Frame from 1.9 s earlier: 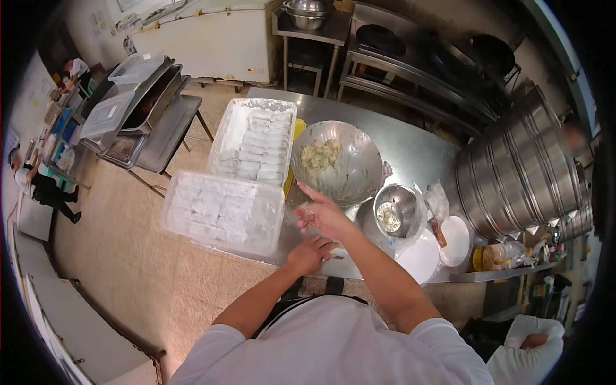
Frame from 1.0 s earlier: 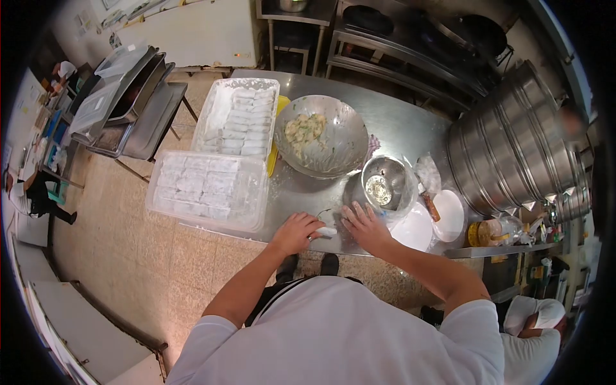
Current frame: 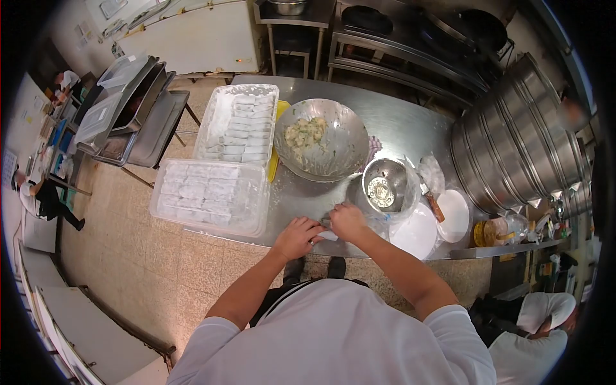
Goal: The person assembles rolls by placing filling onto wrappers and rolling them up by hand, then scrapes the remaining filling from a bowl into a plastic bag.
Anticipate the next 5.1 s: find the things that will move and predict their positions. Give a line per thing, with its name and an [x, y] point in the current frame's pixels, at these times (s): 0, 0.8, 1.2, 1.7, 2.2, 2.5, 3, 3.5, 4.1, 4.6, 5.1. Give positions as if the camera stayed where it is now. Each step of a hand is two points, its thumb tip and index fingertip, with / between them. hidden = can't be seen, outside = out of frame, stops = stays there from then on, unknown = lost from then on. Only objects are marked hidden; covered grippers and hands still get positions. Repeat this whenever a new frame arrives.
white wrapped roll: [327, 235] [322, 234] [323, 224] [325, 218] [305, 185] [244, 129] [222, 120] hidden hidden hidden hidden
left hand: [320, 239]/[324, 230] [320, 238]/[321, 227] [320, 228]/[322, 217] [304, 224]/[300, 211] [302, 225]/[299, 211] [305, 226]/[301, 211] [304, 226]/[300, 214] [303, 228]/[302, 215] [303, 228]/[303, 217] [319, 240]/[328, 235] [343, 248]/[347, 251]
right hand: [332, 222]/[335, 220] [328, 242]/[327, 232] [329, 233]/[329, 221] [325, 229]/[333, 205] [301, 192]/[299, 189] [242, 138]/[241, 131] [222, 124]/[217, 115] [317, 214]/[328, 173] [332, 227]/[340, 205] [364, 254]/[367, 243] [397, 256]/[400, 242]

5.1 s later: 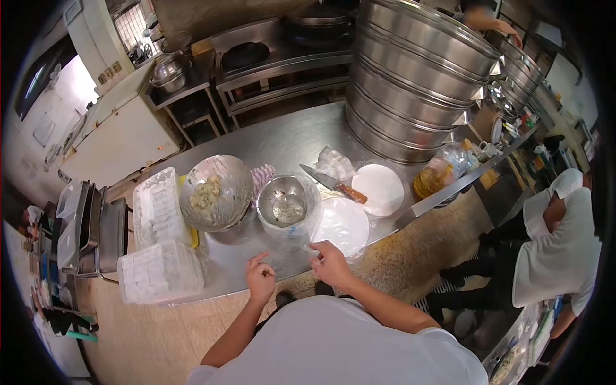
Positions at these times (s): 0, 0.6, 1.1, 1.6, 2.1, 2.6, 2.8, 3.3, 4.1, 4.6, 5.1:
clear plastic bag: hidden hidden hidden hidden hidden hidden hidden [468, 152] [479, 131] [366, 214] [334, 236]
left hand: [267, 274]/[270, 275] [295, 262]/[304, 254] [321, 248]/[325, 237] [370, 228]/[374, 216] [448, 205]/[450, 197] [445, 200]/[443, 192] [445, 198]/[443, 192] [445, 199]/[445, 191] [441, 190]/[431, 163] [338, 212]/[344, 204] [308, 219]/[313, 219]
right hand: [312, 260]/[310, 246] [335, 250]/[335, 240] [354, 255]/[357, 245] [446, 202]/[445, 202] [467, 145]/[470, 143] [465, 157]/[464, 157] [465, 159]/[464, 158] [468, 155]/[468, 155] [486, 143]/[483, 135] [378, 202]/[370, 201] [336, 210]/[338, 215]

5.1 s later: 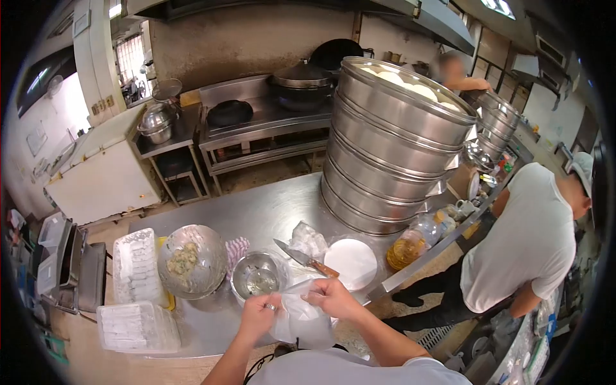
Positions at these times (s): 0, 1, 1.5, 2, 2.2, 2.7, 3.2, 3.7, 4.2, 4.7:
clear plastic bag: [302, 318] [223, 341] [201, 338] [199, 330] [191, 309] [203, 319] [229, 324] [232, 310] [218, 294] [213, 273]
left hand: [278, 301]/[282, 301] [201, 311]/[206, 314] [180, 318]/[182, 319] [183, 316]/[178, 318] [183, 314]/[182, 318] [197, 326]/[199, 328] [210, 315]/[212, 315] [256, 333]/[256, 331] [234, 335]/[234, 334] [210, 307]/[210, 304]
right hand: [303, 296]/[305, 299] [222, 315]/[226, 316] [213, 326]/[214, 323] [201, 304]/[204, 287] [187, 316]/[194, 308] [214, 324]/[215, 329] [248, 322]/[238, 317] [232, 304]/[229, 294] [203, 286]/[201, 273] [207, 251]/[198, 249]

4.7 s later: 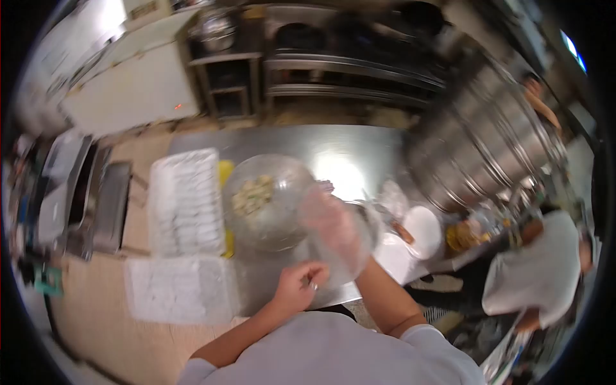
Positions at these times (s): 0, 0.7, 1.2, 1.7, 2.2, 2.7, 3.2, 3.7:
clear plastic bag: [334, 231] [266, 202] [275, 193] [267, 210] [275, 224] [297, 227] [344, 257] [344, 267]
lump of pale filling with green flecks: [253, 195] [245, 210] [252, 211] [255, 222] [271, 236] [277, 218] [336, 250] [335, 269]
left hand: [321, 273]/[322, 268] [249, 241]/[232, 232] [249, 238]/[234, 231] [250, 238]/[236, 231] [246, 238]/[237, 230] [261, 252]/[271, 247] [322, 248]/[335, 248] [322, 250]/[324, 251]
right hand: [327, 201]/[313, 196] [236, 196]/[242, 185] [246, 193]/[246, 193] [241, 221]/[244, 207] [254, 234]/[254, 231] [278, 209]/[262, 212] [352, 232]/[321, 233] [345, 247]/[317, 263]

